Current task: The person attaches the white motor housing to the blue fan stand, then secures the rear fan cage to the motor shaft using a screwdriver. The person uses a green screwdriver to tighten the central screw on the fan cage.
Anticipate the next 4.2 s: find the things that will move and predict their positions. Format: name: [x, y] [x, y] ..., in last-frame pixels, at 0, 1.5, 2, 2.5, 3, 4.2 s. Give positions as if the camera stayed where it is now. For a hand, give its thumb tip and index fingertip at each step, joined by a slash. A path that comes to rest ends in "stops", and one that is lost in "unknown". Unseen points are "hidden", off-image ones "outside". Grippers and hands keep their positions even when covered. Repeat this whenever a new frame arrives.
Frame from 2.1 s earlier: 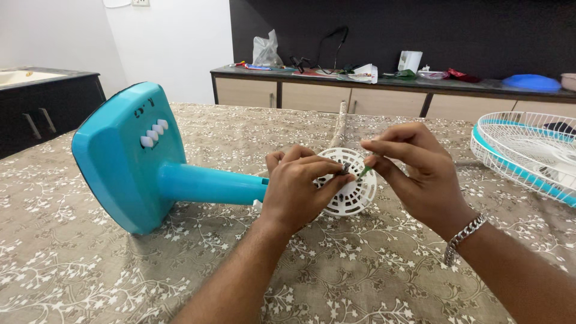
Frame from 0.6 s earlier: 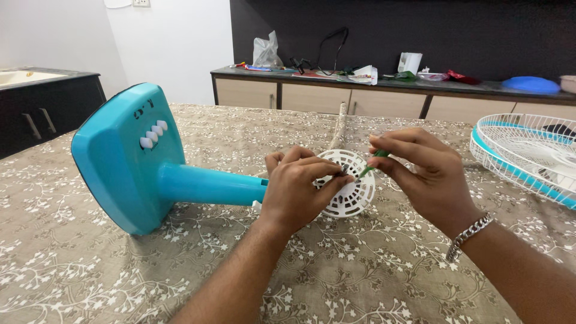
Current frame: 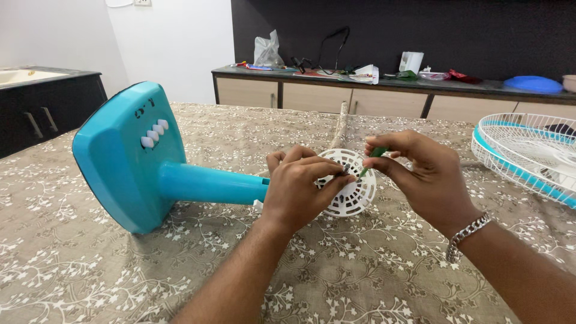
green screwdriver: [369, 164] [364, 160] [410, 159] [381, 187] [381, 188] [416, 232]
left hand: [351, 183]/[340, 176] [350, 178]/[340, 172] [350, 178]/[340, 172] [351, 178]/[322, 140] [351, 183]/[328, 145] [353, 185]/[328, 146]
right hand: [373, 165]/[370, 145] [365, 163]/[364, 137] [415, 129]/[404, 133] [341, 220]/[367, 156] [338, 218]/[367, 160] [456, 189]/[464, 189]

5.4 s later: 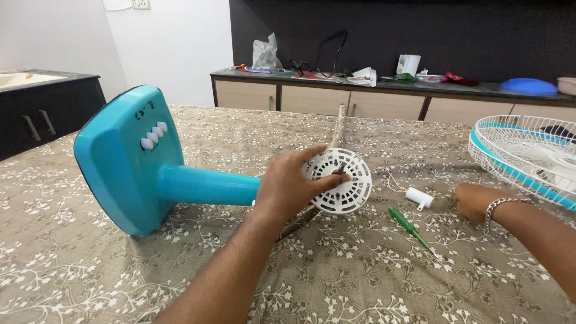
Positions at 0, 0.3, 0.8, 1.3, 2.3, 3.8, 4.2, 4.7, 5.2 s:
small metal screw: hidden [458, 190] [413, 142] [343, 148] [334, 163] stops
right hand: [466, 209]/[468, 211] [461, 189]/[463, 190] [415, 137]/[416, 137] [352, 151]/[347, 147] [344, 168]/[340, 164] [340, 173]/[341, 166] [343, 166]/[338, 157] [340, 167]/[340, 162] [344, 168]/[335, 163]

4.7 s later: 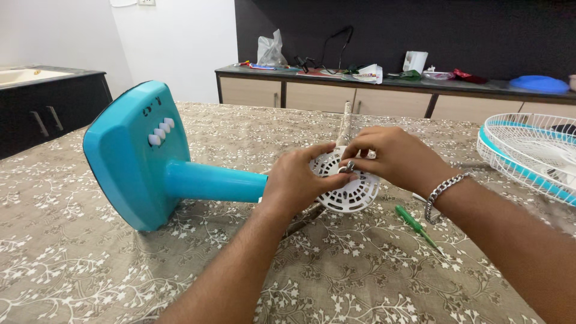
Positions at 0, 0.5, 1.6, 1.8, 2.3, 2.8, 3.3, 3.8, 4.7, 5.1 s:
green screwdriver: [418, 228] [418, 228] [418, 228] [418, 228] [418, 228] [418, 228] [407, 154] [364, 135] [360, 136] [349, 139]
right hand: [347, 166]/[348, 161] [352, 167]/[342, 162] [352, 167]/[340, 162] [350, 166]/[346, 161] [344, 165]/[353, 159] [393, 202]/[404, 202] [407, 151]/[405, 160] [366, 129]/[367, 124] [361, 132]/[363, 128] [347, 152]/[340, 112]

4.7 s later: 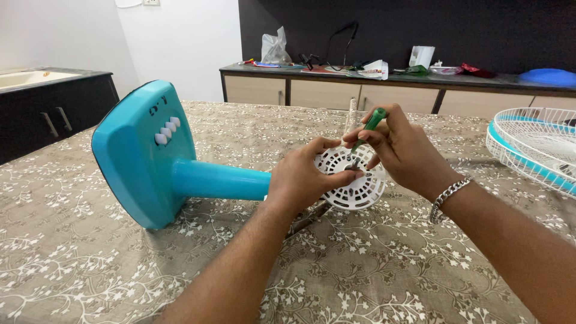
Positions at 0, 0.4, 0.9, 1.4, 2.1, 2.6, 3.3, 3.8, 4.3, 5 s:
green screwdriver: [366, 131] [355, 134] [350, 139] [358, 134] [357, 135] [355, 133] [354, 136] [351, 135] stops
right hand: [367, 127]/[369, 123] [353, 147]/[346, 107] [350, 136]/[335, 121] [357, 128]/[343, 111] [361, 131]/[345, 114] [357, 128]/[341, 106] [357, 135]/[339, 113] [347, 134]/[331, 114] [357, 128]/[335, 110] [349, 137]/[340, 119]

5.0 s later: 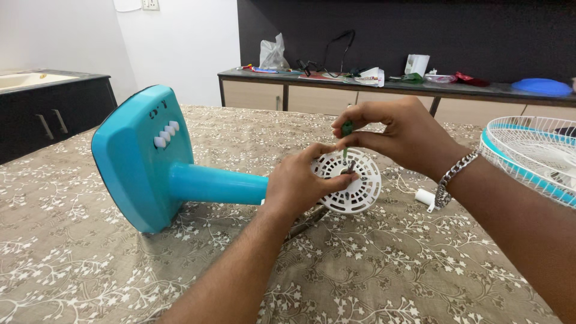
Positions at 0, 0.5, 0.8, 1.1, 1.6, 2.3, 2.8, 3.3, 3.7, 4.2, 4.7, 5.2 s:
right hand: [347, 143]/[337, 125] [354, 146]/[339, 128] [357, 144]/[347, 119] [348, 158]/[333, 135] [353, 144]/[345, 129] [360, 134]/[345, 110] [346, 148]/[335, 130] [343, 139]/[331, 112] [349, 139]/[340, 124] [341, 141]/[332, 124] [348, 150]/[350, 127] [354, 149]/[337, 123]

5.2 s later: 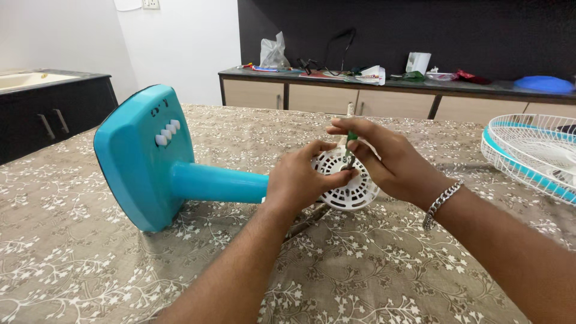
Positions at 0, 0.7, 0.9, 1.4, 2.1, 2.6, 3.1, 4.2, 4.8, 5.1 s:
green screwdriver: [350, 143] [359, 139] [364, 136] [358, 136] [351, 140] [352, 137] [351, 140] [348, 137] [352, 136] [355, 138]
right hand: [354, 148]/[338, 123] [360, 140]/[349, 106] [370, 134]/[358, 101] [357, 131]/[342, 102] [348, 141]/[333, 119] [346, 142]/[343, 119] [360, 138]/[338, 116] [352, 129]/[334, 111] [355, 134]/[339, 110] [350, 147]/[345, 122]

